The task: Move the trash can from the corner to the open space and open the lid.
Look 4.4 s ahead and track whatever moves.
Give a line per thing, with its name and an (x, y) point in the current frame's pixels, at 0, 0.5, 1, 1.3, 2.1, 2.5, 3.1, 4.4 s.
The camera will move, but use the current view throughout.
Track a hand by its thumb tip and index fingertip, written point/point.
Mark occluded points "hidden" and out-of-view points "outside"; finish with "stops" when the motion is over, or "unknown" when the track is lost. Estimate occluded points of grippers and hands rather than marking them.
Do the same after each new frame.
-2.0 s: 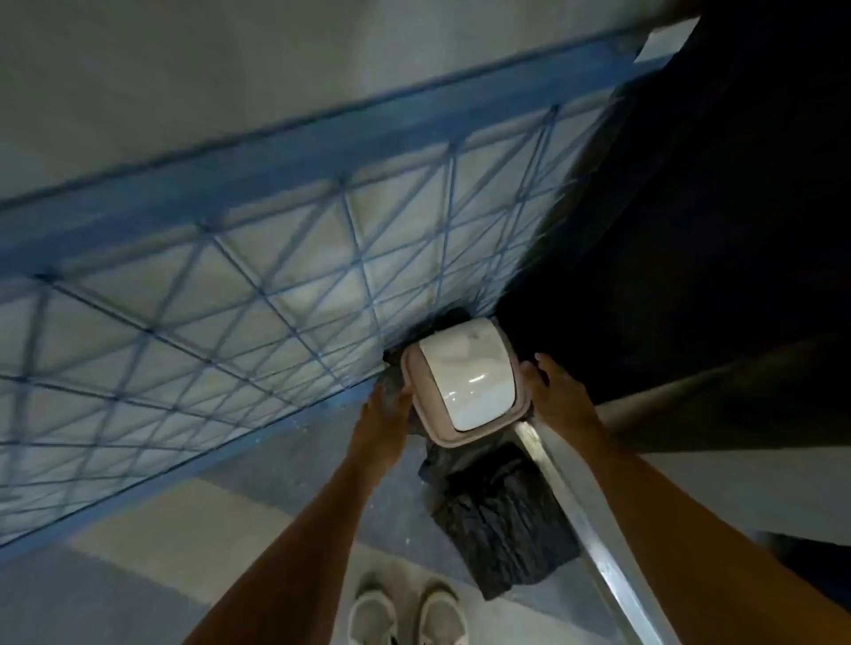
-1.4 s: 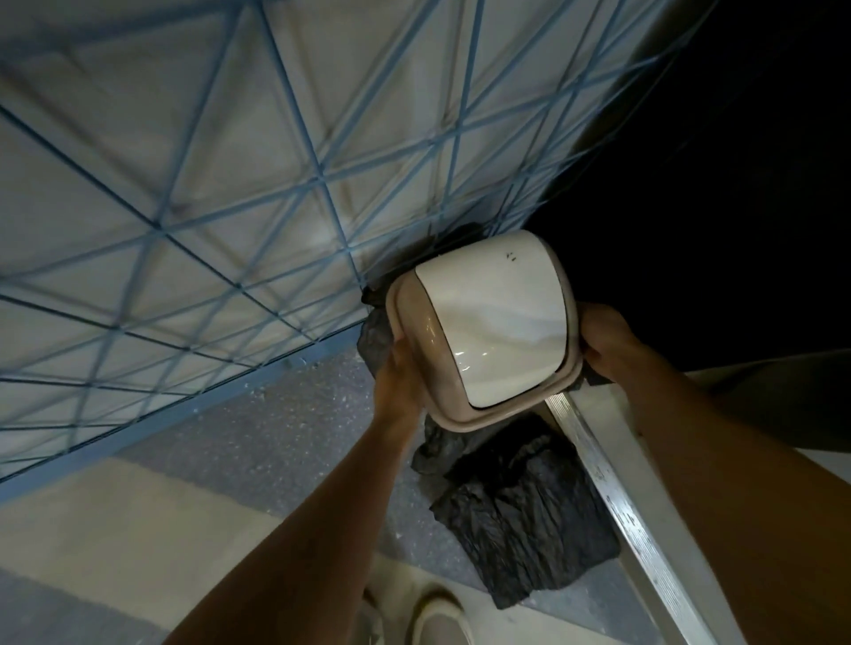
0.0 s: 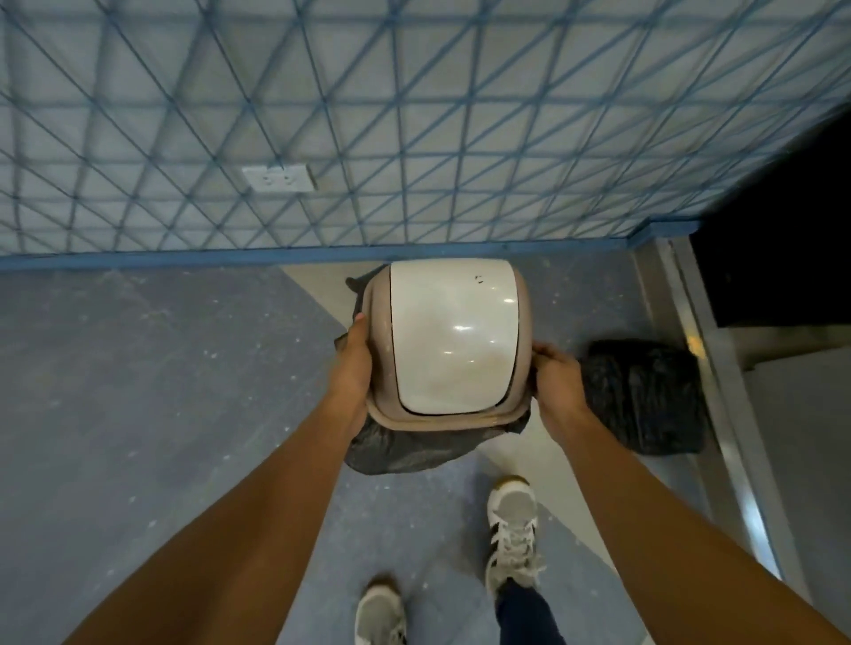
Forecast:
beige trash can body: (445, 370) (399, 411) (399, 410) (398, 413) (400, 423) stops
white and beige swing lid: (449, 343) (399, 396) (397, 397) (395, 400) (390, 402) (375, 395) (153, 459) (272, 483)
full black garbage bag: (419, 443) (381, 473) (379, 470) (377, 473) (364, 464) stops
left hand: (362, 313)/(378, 325) (329, 381)/(350, 383) (329, 387)/(350, 387) (318, 388)/(321, 389) (371, 366)/(340, 354) (357, 360)/(316, 347) (150, 404)/(116, 385) (284, 421)/(257, 375)
right hand: (531, 360)/(512, 349) (469, 407)/(456, 397) (464, 409)/(451, 398) (462, 407)/(462, 397) (413, 369)/(447, 347) (402, 359)/(438, 335) (214, 389)/(274, 345) (338, 424)/(404, 375)

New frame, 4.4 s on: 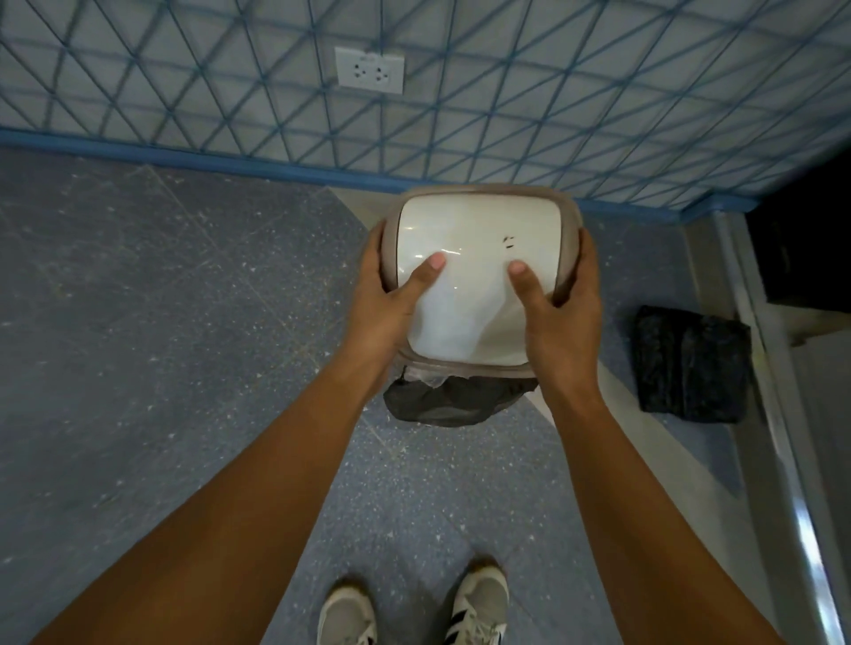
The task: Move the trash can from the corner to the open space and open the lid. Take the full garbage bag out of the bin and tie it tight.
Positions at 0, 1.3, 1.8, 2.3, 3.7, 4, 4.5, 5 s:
white and beige swing lid: (479, 281) (315, 445) (338, 440) stops
full black garbage bag: (455, 398) (455, 398) (455, 398) (455, 398) (477, 362) (468, 356) (478, 365) (513, 358)
clear plastic scrap: hidden (401, 464) (420, 463) hidden (504, 276) stops
left hand: (441, 257)/(397, 217) (287, 435)/(260, 421) (263, 417)/(239, 398) (356, 356)/(355, 337) (393, 326)/(410, 344) (387, 341)/(408, 365) (386, 366)/(394, 374) (353, 276)/(369, 287)
right hand: (512, 260)/(580, 222) (321, 447)/(359, 418) (379, 460)/(408, 446) (434, 454)/(428, 437) (542, 348)/(534, 351) (537, 378)/(507, 386) (577, 369)/(571, 376) (676, 328)/(662, 338)

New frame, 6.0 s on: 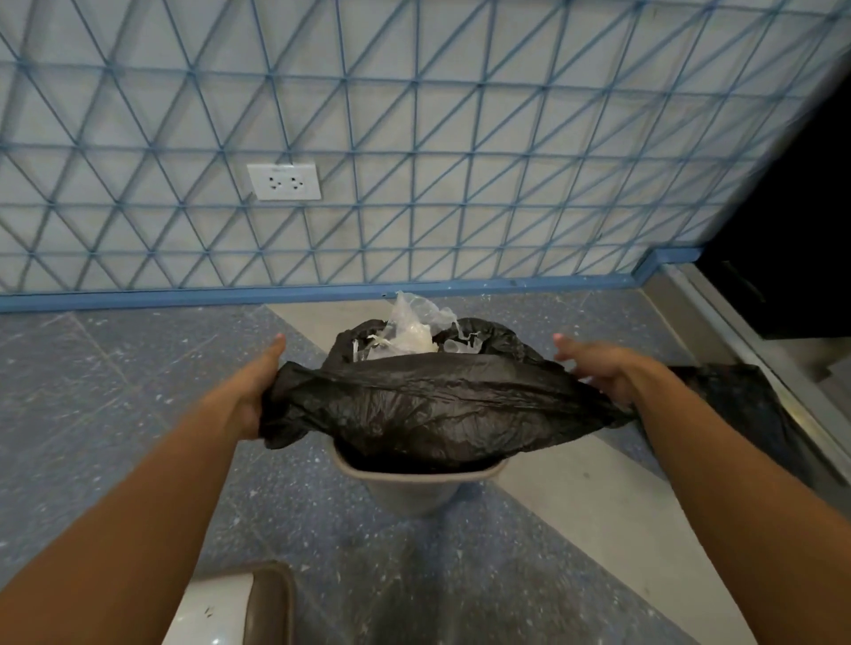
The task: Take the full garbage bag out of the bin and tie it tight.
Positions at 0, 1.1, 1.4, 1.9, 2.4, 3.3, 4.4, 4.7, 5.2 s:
full black garbage bag: (432, 399) (422, 369) (416, 385) (418, 394) (419, 376) (425, 306) (428, 341) (435, 356) (425, 356)
left hand: (290, 333)/(315, 388) (268, 280)/(292, 266) (186, 338)/(200, 340) (241, 497)/(241, 457) (267, 305)/(278, 308) (120, 108)/(139, 114) (352, 288)/(357, 275) (323, 272)/(351, 274) (247, 258)/(291, 254)
right hand: (551, 335)/(550, 362) (575, 288)/(565, 283) (638, 363)/(632, 356) (598, 490)/(594, 479) (520, 339)/(525, 320) (649, 221)/(652, 202) (524, 299)/(508, 286) (580, 292)/(550, 285) (628, 286)/(597, 276)

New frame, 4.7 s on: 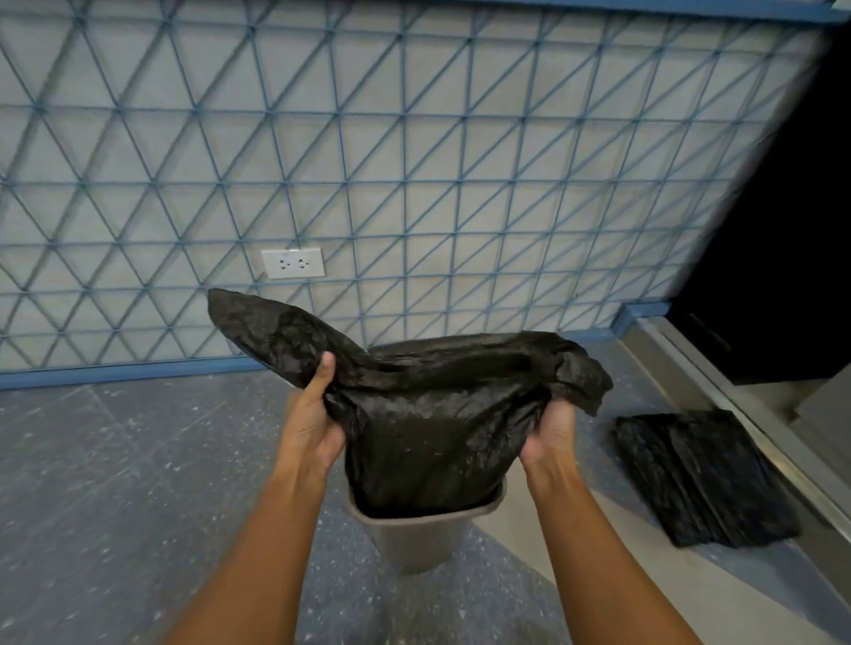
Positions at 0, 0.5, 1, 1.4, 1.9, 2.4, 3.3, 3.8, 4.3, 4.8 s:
full black garbage bag: (428, 415) (420, 416) (428, 416) (428, 399) (437, 417) (446, 418) (439, 414) (428, 452) (421, 453) (427, 457)
left hand: (332, 349)/(354, 348) (270, 340)/(304, 333) (396, 397)/(395, 383) (351, 318)/(382, 314) (383, 279)/(403, 318) (406, 331)/(414, 320) (393, 257)/(415, 268) (416, 366)/(448, 302) (426, 392)/(415, 394) (427, 384)/(412, 338)
right hand: (545, 356)/(519, 352) (580, 351)/(556, 343) (482, 402)/(476, 382) (518, 336)/(503, 328) (495, 309)/(494, 325) (516, 435)/(522, 372) (514, 244)/(505, 290) (426, 377)/(419, 366) (457, 390)/(446, 367) (455, 378)/(429, 329)

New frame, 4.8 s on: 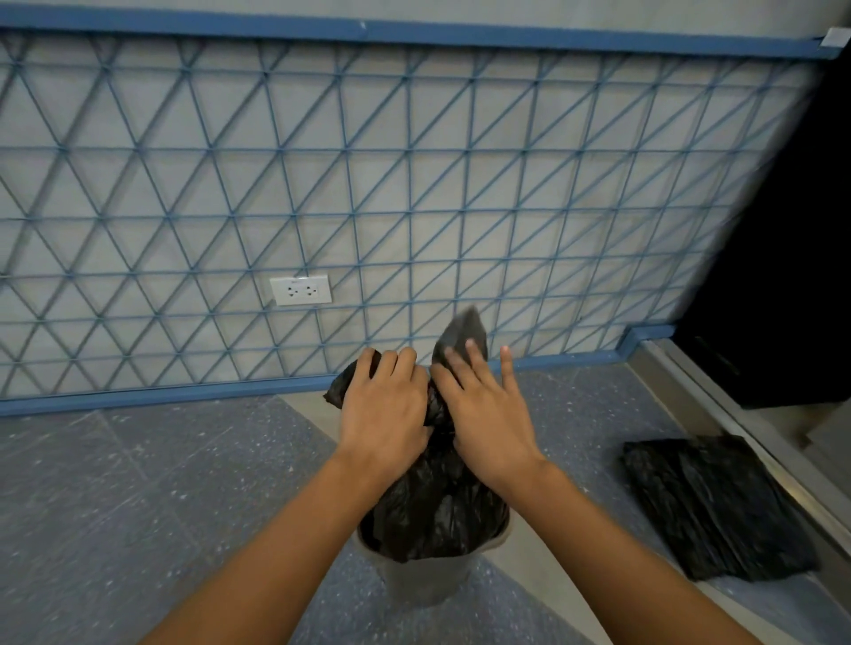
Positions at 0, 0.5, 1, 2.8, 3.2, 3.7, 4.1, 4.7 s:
full black garbage bag: (433, 489) (435, 482) (432, 479) (428, 478) (423, 479) (429, 484) (426, 491) (427, 474)
left hand: (434, 417)/(418, 371) (421, 436)/(426, 373) (466, 420)/(445, 381) (372, 352)/(388, 363) (342, 353)/(365, 368) (423, 405)/(408, 392) (418, 412)/(423, 420) (389, 396)/(397, 404)
right hand: (461, 410)/(435, 362) (472, 445)/(419, 391) (456, 448)/(456, 363) (491, 594)/(460, 604) (545, 527)/(527, 512) unknown

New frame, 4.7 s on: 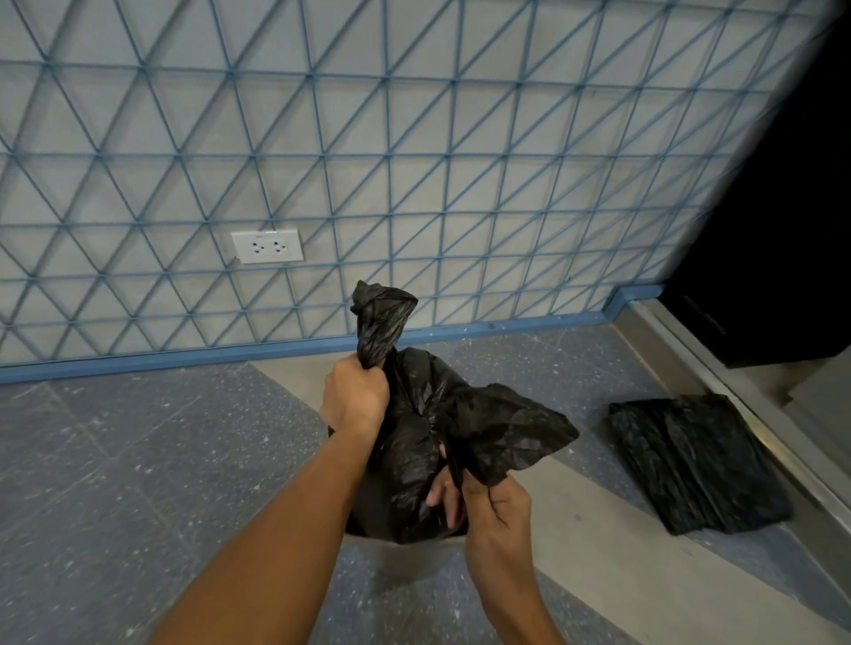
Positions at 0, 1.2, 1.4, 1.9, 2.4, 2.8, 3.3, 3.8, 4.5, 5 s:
full black garbage bag: (412, 446) (417, 436) (410, 447) (415, 452) (415, 452) (415, 456) (381, 462) (409, 450) (405, 454) (409, 438)
left hand: (369, 361)/(378, 370) (328, 317)/(337, 311) (389, 305)/(401, 298) (451, 355)/(428, 338) (422, 367)/(411, 342) (422, 377)/(408, 358) (421, 364)/(392, 359) (396, 384)/(385, 355) (401, 343)/(401, 355) (380, 336)/(382, 338)
right hand: (466, 451)/(445, 499) (485, 337)/(498, 314) (419, 371)/(400, 337) (421, 325)/(411, 330) (518, 372)/(509, 324) (504, 321)/(497, 318) (419, 427)/(427, 356) (414, 390)/(406, 368) (439, 413)/(397, 387) (467, 369)/(448, 362)

